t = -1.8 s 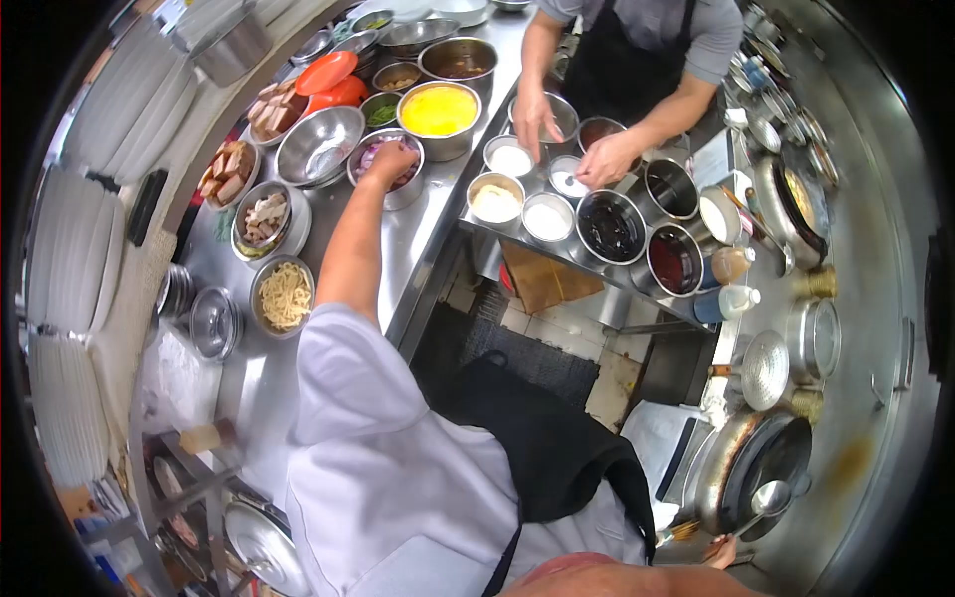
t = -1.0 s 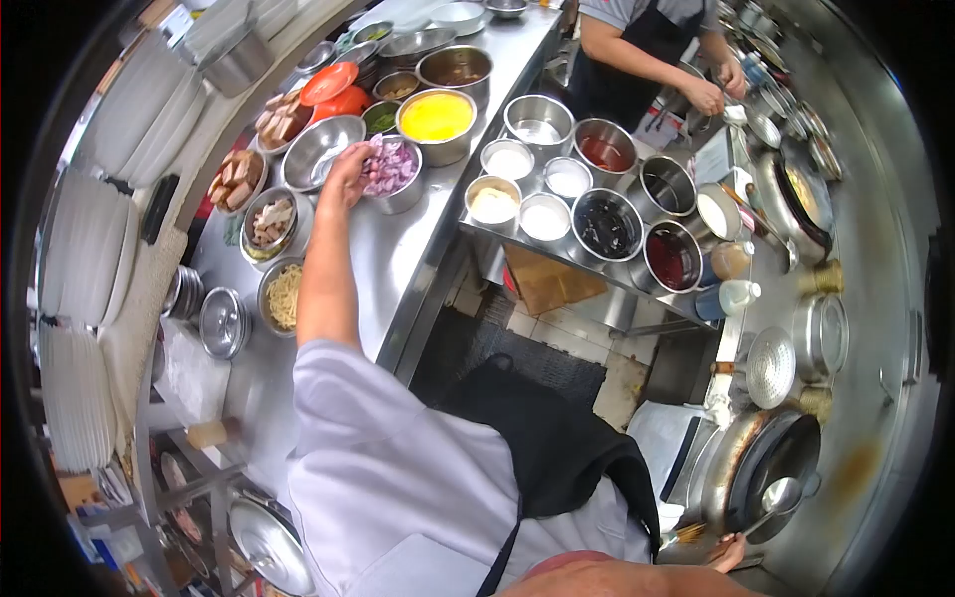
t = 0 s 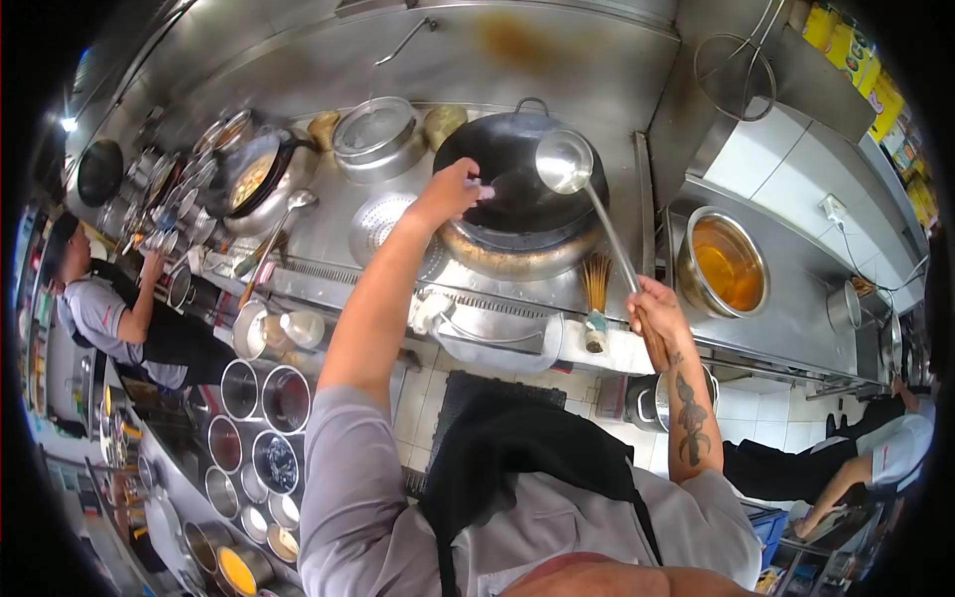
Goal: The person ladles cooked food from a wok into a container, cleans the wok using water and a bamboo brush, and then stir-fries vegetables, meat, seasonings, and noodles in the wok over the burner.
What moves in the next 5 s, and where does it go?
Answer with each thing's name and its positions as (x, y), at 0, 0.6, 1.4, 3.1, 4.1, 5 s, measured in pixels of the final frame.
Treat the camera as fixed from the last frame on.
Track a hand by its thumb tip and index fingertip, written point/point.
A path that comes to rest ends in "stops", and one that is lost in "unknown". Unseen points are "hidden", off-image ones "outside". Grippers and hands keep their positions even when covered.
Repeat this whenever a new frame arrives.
long steel ladle with wooden handle: (595, 201) (567, 219) (493, 244) (535, 227) (556, 226) (530, 210)
small steel bowl for sliced meat: outside outside outside outside (359, 299) (358, 267)
left hand: (484, 185)/(474, 173) (396, 178)/(397, 172) outside outside (341, 341)/(340, 338) (341, 297)/(341, 296)
right hand: (632, 296)/(626, 281) (624, 295)/(620, 270) (520, 330)/(519, 332) (574, 271)/(582, 276) (575, 258)/(573, 256) (564, 272)/(568, 249)

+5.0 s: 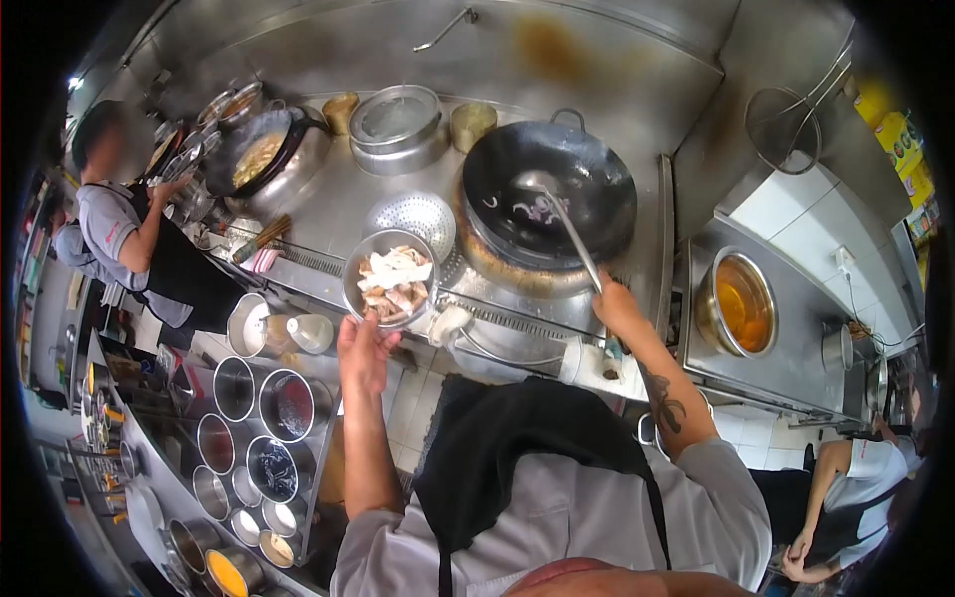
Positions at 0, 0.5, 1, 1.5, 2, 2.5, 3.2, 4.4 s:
long steel ladle with wooden handle: (570, 231) (579, 228) (588, 231) (607, 213) (636, 209) (551, 220) (455, 230) (546, 255)
small steel bowl for sliced meat: (391, 279) (398, 257) (421, 227) (527, 170) (526, 141) (412, 277) outside outside
left hand: (370, 312)/(370, 311) (371, 290)/(372, 284) (392, 250)/(393, 251) (512, 184)/(512, 179) (515, 165)/(508, 169) (409, 336)/(409, 331) outside outside
right hand: (598, 300)/(603, 276) (589, 290)/(590, 288) (599, 293)/(599, 289) (610, 293)/(607, 289) (644, 312)/(634, 291) (626, 346)/(603, 325) (547, 314)/(532, 323) (560, 296)/(569, 314)

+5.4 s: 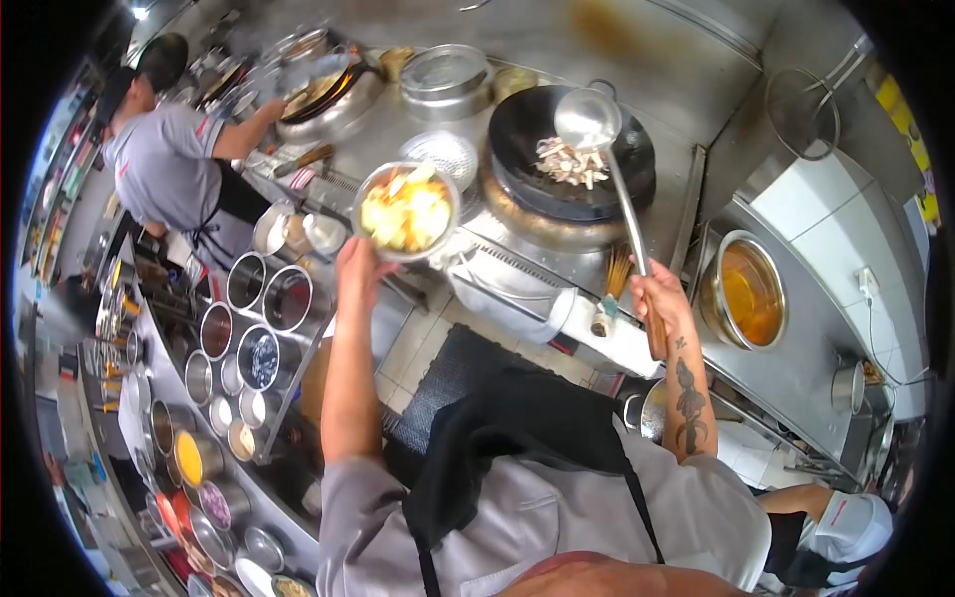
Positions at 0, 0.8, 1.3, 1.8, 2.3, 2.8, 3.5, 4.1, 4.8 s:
long steel ladle with wooden handle: (619, 187) (638, 163) (609, 156) (359, 234) (319, 307) (308, 300) (397, 160) (634, 174) (606, 188)
small steel bowl for chopped vegetables: (406, 210) (572, 93) (528, 105) (266, 472) outside outside hidden hidden hidden
small white cloth: (455, 248) (455, 248) (455, 248) (455, 248) (455, 248) (455, 248) (455, 248) (449, 231) (524, 193)
left hand: (369, 241)/(376, 236) (545, 108)/(546, 104) (513, 135)/(514, 139) (306, 494)/(303, 487) outside (340, 550)/(345, 545) (429, 295)/(417, 277) (453, 244)/(450, 229) (537, 183)/(539, 187)
right hand: (636, 278)/(631, 259) (635, 240)/(631, 227) (626, 279)/(619, 253) (461, 300)/(443, 285) (379, 324)/(370, 316) (357, 313)/(350, 314) (479, 203)/(448, 206) (625, 237)/(623, 236) (621, 263)/(625, 243)

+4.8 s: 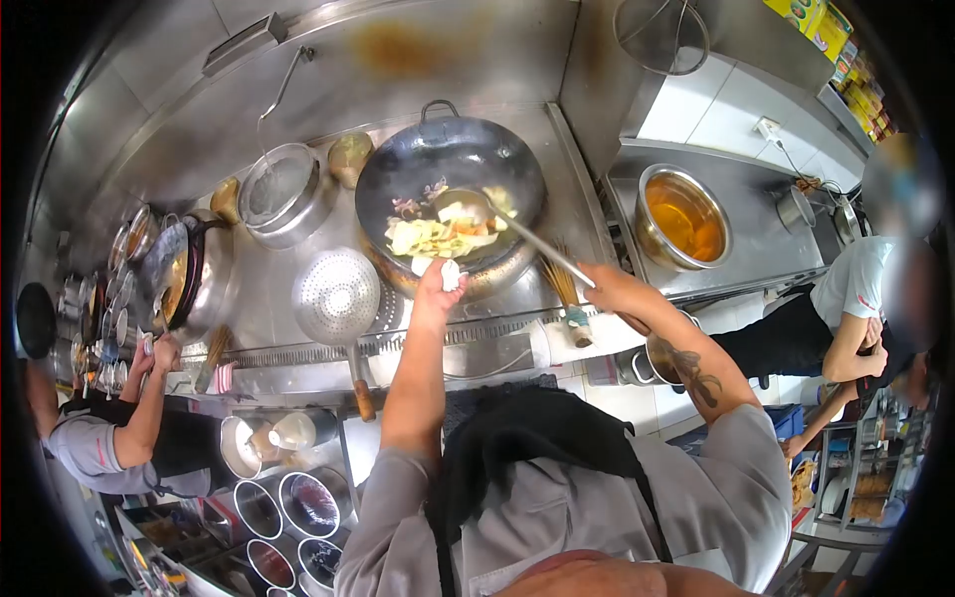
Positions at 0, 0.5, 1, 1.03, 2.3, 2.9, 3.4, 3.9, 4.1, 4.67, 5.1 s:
long steel ladle with wooden handle: (522, 231) (541, 282) (532, 254) (536, 263) (656, 330) (696, 391) (669, 382) (691, 382) (702, 389) (738, 390) (662, 310)
large black wok: (451, 194) (460, 220) (457, 212) (452, 211) (448, 192) stops
small white cloth: (439, 272) (464, 313) (453, 301) (446, 294) (554, 90) (663, 341) (467, 335) (464, 333) (464, 332) (400, 341) (408, 352)
left hand: (445, 257)/(449, 258) (476, 286)/(486, 283) (473, 299)/(478, 299) (460, 285)/(467, 286) (544, 110)/(554, 108) (665, 367)/(687, 337) (497, 348)/(481, 328) (489, 344)/(475, 322) (489, 341)/(478, 319) (418, 346)/(412, 331) (409, 366)/(390, 339)
right hand: (581, 295)/(570, 270) (620, 312)/(596, 278) (603, 293)/(584, 274) (606, 300)/(587, 282) (662, 443)/(661, 416) (666, 442)/(672, 434) (655, 398)/(654, 399) (679, 409)/(675, 408) (688, 417)/(684, 414) (735, 446)/(726, 435) (709, 402)/(678, 380)

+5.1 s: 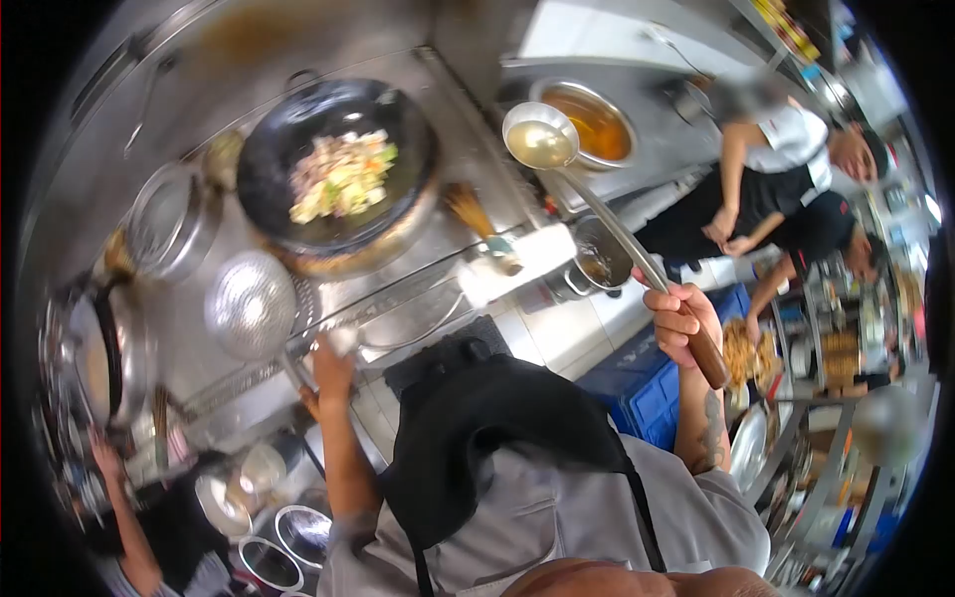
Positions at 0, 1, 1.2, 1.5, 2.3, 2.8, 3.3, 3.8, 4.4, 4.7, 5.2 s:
long steel ladle with wooden handle: (600, 207) (428, 169) (429, 156) (403, 142) (365, 288) (312, 355) (249, 438) (243, 569) outside outside outside
left hand: (345, 353)/(316, 332) (408, 475)/(384, 480) (438, 565)/(433, 565) outside outside outside outside outside outside outside outside
right hand: (678, 288)/(639, 274) (485, 234)/(487, 225) (474, 219)/(473, 212) (448, 212)/(447, 208) (419, 327)/(431, 331) (383, 382)/(394, 382) (349, 447)/(350, 439) (349, 556)/(338, 547) outside outside outside

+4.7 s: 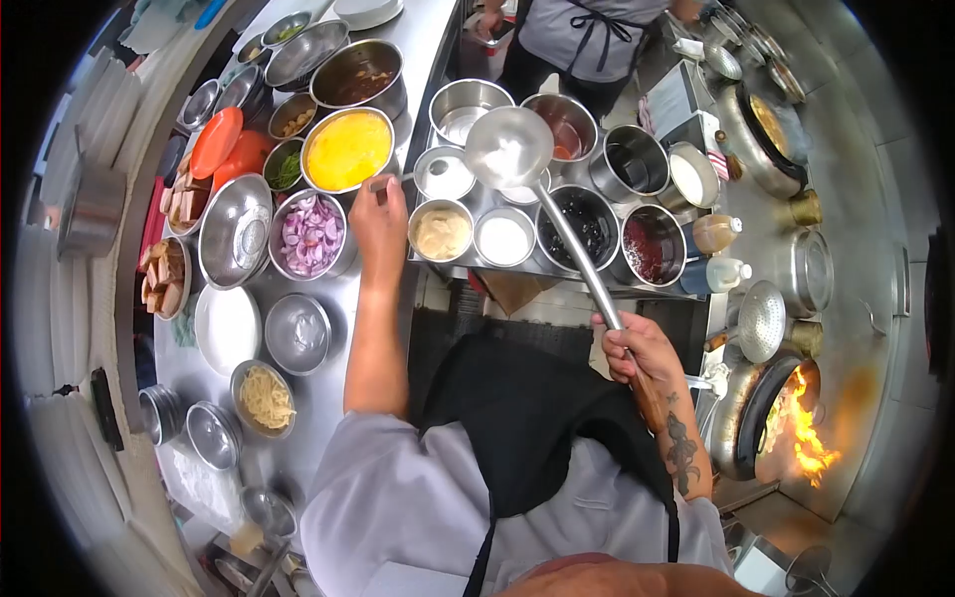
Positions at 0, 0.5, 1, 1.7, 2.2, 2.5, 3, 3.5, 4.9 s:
long steel ladle with wooden handle: (566, 231) (607, 227) (617, 227) (594, 259) (622, 271) (645, 276) (644, 290) (636, 306) (637, 306)
small metal seasoning spoon: (416, 175) (442, 231) (449, 229) (425, 215) (493, 233) (511, 236) (489, 230) (499, 232) (487, 241)
left hand: (396, 183)/(393, 180) (430, 227)/(428, 224) (442, 225)/(439, 221) (388, 217)/(389, 217) (478, 232)/(474, 228) (504, 235)/(501, 231) (465, 219)/(465, 220) (482, 229)/(477, 226) (441, 241)/(442, 244)
right hand: (612, 334)/(598, 318) (638, 354)/(626, 330) (645, 363)/(637, 338) (634, 384)/(626, 364) (652, 385)/(640, 364) (664, 393)/(654, 369) (665, 403)/(653, 382) (653, 407)/(644, 388) (652, 405)/(647, 387)

